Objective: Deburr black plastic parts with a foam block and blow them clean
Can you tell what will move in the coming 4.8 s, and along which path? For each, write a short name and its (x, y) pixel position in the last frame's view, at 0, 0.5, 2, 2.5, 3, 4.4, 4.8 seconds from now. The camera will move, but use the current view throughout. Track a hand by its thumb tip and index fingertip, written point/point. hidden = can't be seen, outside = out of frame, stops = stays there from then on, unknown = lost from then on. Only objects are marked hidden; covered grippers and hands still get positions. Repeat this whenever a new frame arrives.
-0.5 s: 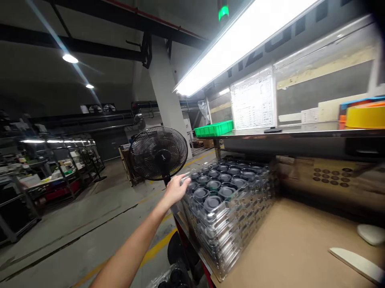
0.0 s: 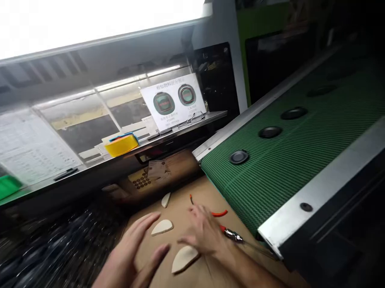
black round plastic part: (239, 157) (236, 155) (152, 247) (143, 247) (148, 244) (167, 247) (164, 243)
orange air blow gun: (211, 217) (211, 217) (203, 218) (198, 224) (191, 232) stops
white half-moon foam block: (185, 258) (185, 258) (185, 258) (185, 258) (183, 259) (175, 235) (177, 240)
left hand: (156, 245)/(158, 217) (246, 156)/(236, 146) (146, 232)/(161, 234) (137, 235)/(152, 234) (143, 234)/(156, 232) (173, 245)/(170, 233) (163, 240)/(167, 232)
right hand: (178, 244)/(185, 219) (172, 273)/(173, 248) (202, 227)/(215, 218) unknown

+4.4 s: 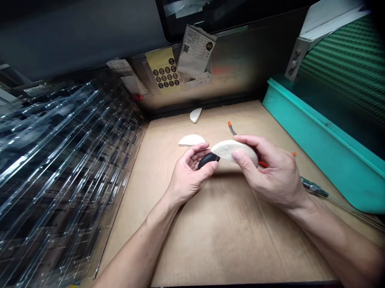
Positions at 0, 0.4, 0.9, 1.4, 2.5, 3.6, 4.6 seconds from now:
black round plastic part: (208, 161) (205, 156) (203, 157) (200, 161) (202, 163) (205, 164) (206, 169)
white half-moon foam block: (233, 151) (238, 158) (234, 153) (219, 173) (223, 167) (224, 167) (218, 175)
left hand: (219, 162)/(208, 147) (208, 151)/(205, 145) (190, 145)/(211, 147) (191, 142)/(212, 150) (196, 143)/(215, 151) (200, 146)/(217, 156) (197, 145)/(215, 168)
right hand: (235, 154)/(235, 140) (237, 158)/(232, 148) (235, 155)/(231, 141) (222, 173)/(216, 161) (222, 169)/(220, 157) (225, 168)/(221, 156) (220, 177)/(212, 164)

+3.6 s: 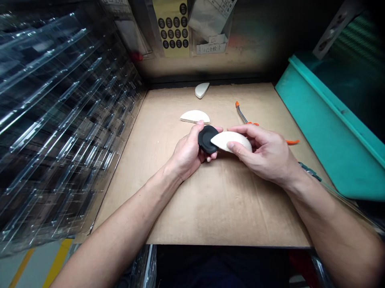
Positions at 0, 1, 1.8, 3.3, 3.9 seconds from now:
black round plastic part: (208, 139) (209, 144) (212, 144) (216, 149) (215, 145)
white half-moon foam block: (231, 142) (229, 145) (241, 136) (241, 139) (250, 147)
left hand: (206, 118)/(222, 132) (202, 118)/(219, 144) (204, 117)/(224, 140) (213, 118)/(227, 148) (213, 119)/(224, 141)
right hand: (229, 144)/(226, 133) (225, 151)/(219, 136) (235, 139)/(230, 123) (231, 141)/(228, 126) (236, 148)/(230, 142)

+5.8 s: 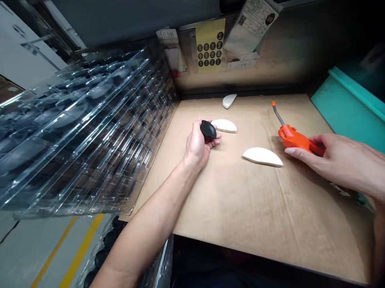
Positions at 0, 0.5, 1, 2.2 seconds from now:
black round plastic part: (208, 130) (198, 132) (201, 132) (198, 131)
orange air blow gun: (295, 140) (272, 160) (268, 160) (272, 164)
left hand: (200, 117)/(211, 121) (192, 120)/(204, 121) (195, 121)/(205, 121) (192, 124)/(201, 122)
right hand: (286, 148)/(307, 153) (278, 169)/(272, 182) (277, 169)/(276, 184) (273, 178)/(270, 186)

